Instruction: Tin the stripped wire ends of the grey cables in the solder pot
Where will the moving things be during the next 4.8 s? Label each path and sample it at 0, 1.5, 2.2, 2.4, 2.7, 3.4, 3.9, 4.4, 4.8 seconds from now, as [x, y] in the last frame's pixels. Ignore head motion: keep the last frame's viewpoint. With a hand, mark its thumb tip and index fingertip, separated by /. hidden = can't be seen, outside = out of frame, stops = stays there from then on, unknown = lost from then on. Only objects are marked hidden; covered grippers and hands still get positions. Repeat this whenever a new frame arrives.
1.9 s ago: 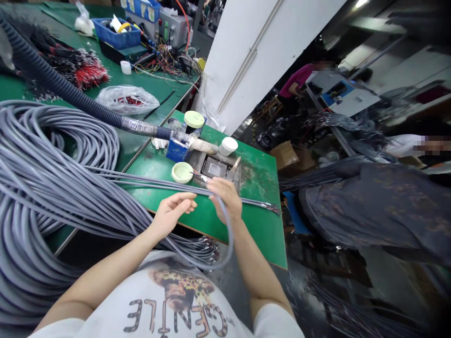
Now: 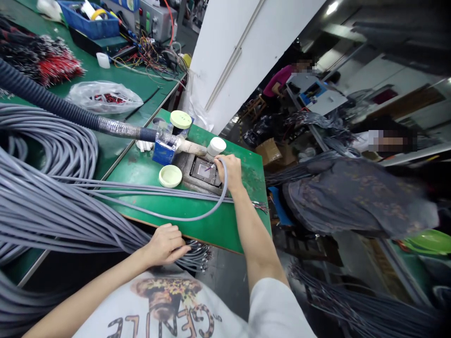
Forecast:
grey cable with stripped wire ends: [197, 218] [198, 260] [202, 252] [202, 256] [201, 259] [204, 258] [205, 251] [224, 230] [222, 224]
left hand: [188, 246]/[182, 248] [197, 226]/[198, 232] [186, 217]/[186, 216] [187, 218]/[185, 215] [187, 216]/[184, 216] [190, 215]/[187, 216] [195, 212]/[191, 213] [200, 211]/[200, 204] [198, 210]/[199, 204]
right hand: [214, 158]/[213, 161] [204, 249]/[196, 246] [197, 236]/[194, 241] [196, 236]/[193, 241] [194, 236]/[192, 240] [193, 217]/[191, 218] [197, 209]/[198, 213] [215, 175]/[217, 180] [212, 172]/[213, 175]

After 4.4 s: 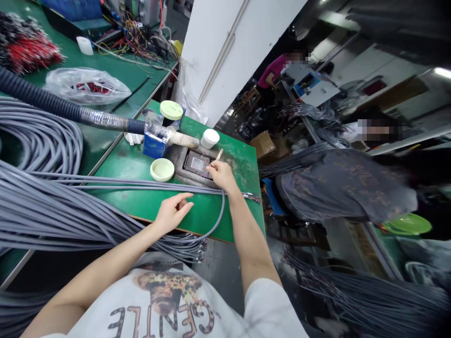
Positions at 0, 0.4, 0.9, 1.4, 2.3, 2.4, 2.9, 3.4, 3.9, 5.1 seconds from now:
grey cable with stripped wire ends: [218, 222] [216, 216] [215, 213] [228, 216] hidden hidden hidden hidden hidden hidden
grey cable with stripped wire ends: hidden hidden hidden hidden [159, 195] [212, 209] [211, 255] [207, 256] [206, 261] [200, 261]
left hand: [193, 204]/[193, 197] [191, 203]/[192, 197] [191, 202]/[192, 197] [191, 202]/[192, 197] [199, 198]/[197, 198] [201, 212]/[200, 212] [193, 217]/[191, 215] [195, 202]/[191, 204] [197, 210]/[191, 208] [198, 208]/[197, 211]
right hand: [208, 168]/[209, 173] [205, 165]/[207, 168] [206, 165]/[206, 166] [219, 165]/[223, 170] [233, 216]/[221, 211] [251, 206]/[238, 198] [208, 228]/[197, 230] [202, 231]/[190, 235] [201, 233]/[189, 239] [205, 222]/[199, 228]

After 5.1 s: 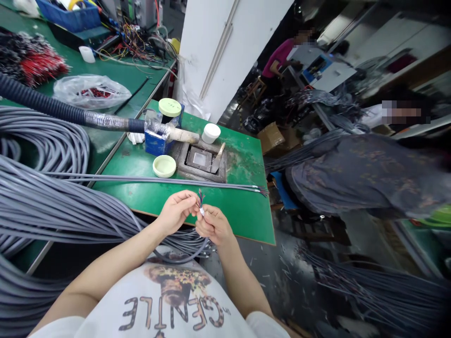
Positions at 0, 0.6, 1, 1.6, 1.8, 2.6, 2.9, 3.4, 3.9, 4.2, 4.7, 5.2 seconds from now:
grey cable with stripped wire ends: [201, 250] [202, 249] [202, 245] [197, 233] [203, 224] [197, 211] [200, 208] [204, 206] [206, 206] [200, 208] [199, 209] [208, 205]
left hand: [198, 199]/[197, 203] [203, 205]/[195, 203] [199, 201]/[193, 201] [193, 196]/[188, 198] [187, 193]/[184, 194] [179, 201]/[180, 202] stops
right hand: [206, 213]/[200, 219] [203, 213]/[198, 219] [200, 212]/[196, 218] [195, 196]/[193, 199] [193, 187]/[195, 196] [166, 162]/[169, 166] [177, 156]/[181, 163] [207, 156]/[208, 162] [204, 154]/[207, 162] [177, 157]/[182, 163] [169, 161]/[171, 164] [206, 156]/[208, 162]

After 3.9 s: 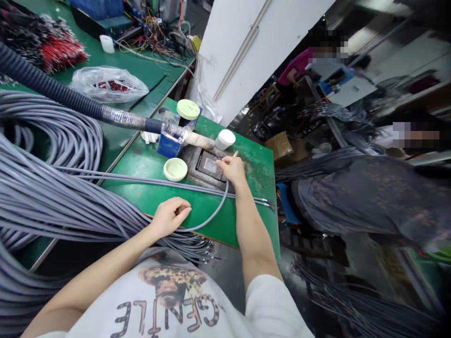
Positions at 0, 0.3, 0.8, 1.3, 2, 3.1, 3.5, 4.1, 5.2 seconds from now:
grey cable with stripped wire ends: [214, 215] [209, 218] [206, 217] [214, 214] [218, 215] [204, 234] [204, 233] [200, 234] [204, 240]
left hand: [189, 208]/[189, 210] [189, 208]/[189, 209] [189, 208]/[189, 210] [189, 209]/[189, 210] [189, 208]/[190, 209] [190, 196]/[201, 200] [198, 211]/[203, 215] [198, 215]/[201, 218] [182, 199]/[191, 200]
right hand: [217, 161]/[219, 169] [190, 161]/[194, 169] [181, 164]/[182, 168] [218, 162]/[219, 169] [217, 162]/[220, 171] [194, 206]/[189, 208] [202, 205]/[201, 205] [218, 188]/[214, 194] [196, 216]/[185, 210]

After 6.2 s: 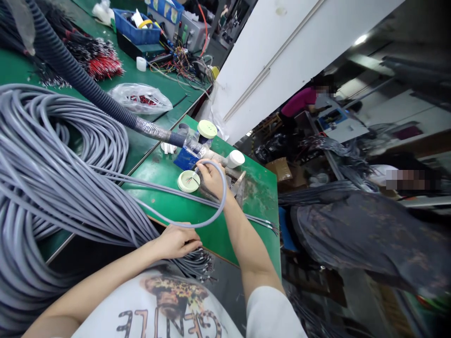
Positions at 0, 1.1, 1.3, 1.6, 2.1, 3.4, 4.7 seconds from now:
grey cable with stripped wire ends: [208, 222] [212, 205] [212, 205] [242, 249] [224, 278] [259, 268] hidden
grey cable with stripped wire ends: hidden hidden hidden hidden hidden [222, 214] [219, 283]
left hand: [200, 243]/[199, 245] [202, 242]/[200, 246] [202, 243]/[200, 246] [200, 266]/[208, 271] [212, 231]/[211, 242] [211, 213]/[209, 209] [221, 243]/[212, 247]
right hand: [198, 164]/[195, 166] [238, 170]/[234, 170] [237, 170]/[234, 171] [244, 197]/[239, 190] [218, 261]/[212, 253] [234, 273]/[228, 264] [215, 254]/[209, 261]

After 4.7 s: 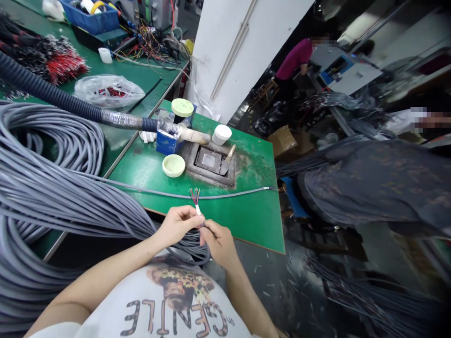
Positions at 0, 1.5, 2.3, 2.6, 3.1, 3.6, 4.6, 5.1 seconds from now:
grey cable with stripped wire ends: [207, 253] [207, 221] [208, 236] [214, 233] [211, 218] [211, 217] [217, 214] [213, 213]
left hand: [204, 217]/[198, 222] [195, 203]/[191, 207] [193, 202]/[191, 206] [178, 194]/[178, 199] [180, 201]/[180, 204] stops
right hand: [202, 229]/[198, 236] [201, 222]/[201, 209] [199, 205]/[197, 209] [195, 187]/[197, 193] [177, 163]/[179, 165] [181, 160]/[183, 163] [211, 159]/[212, 160] [182, 159]/[184, 162]

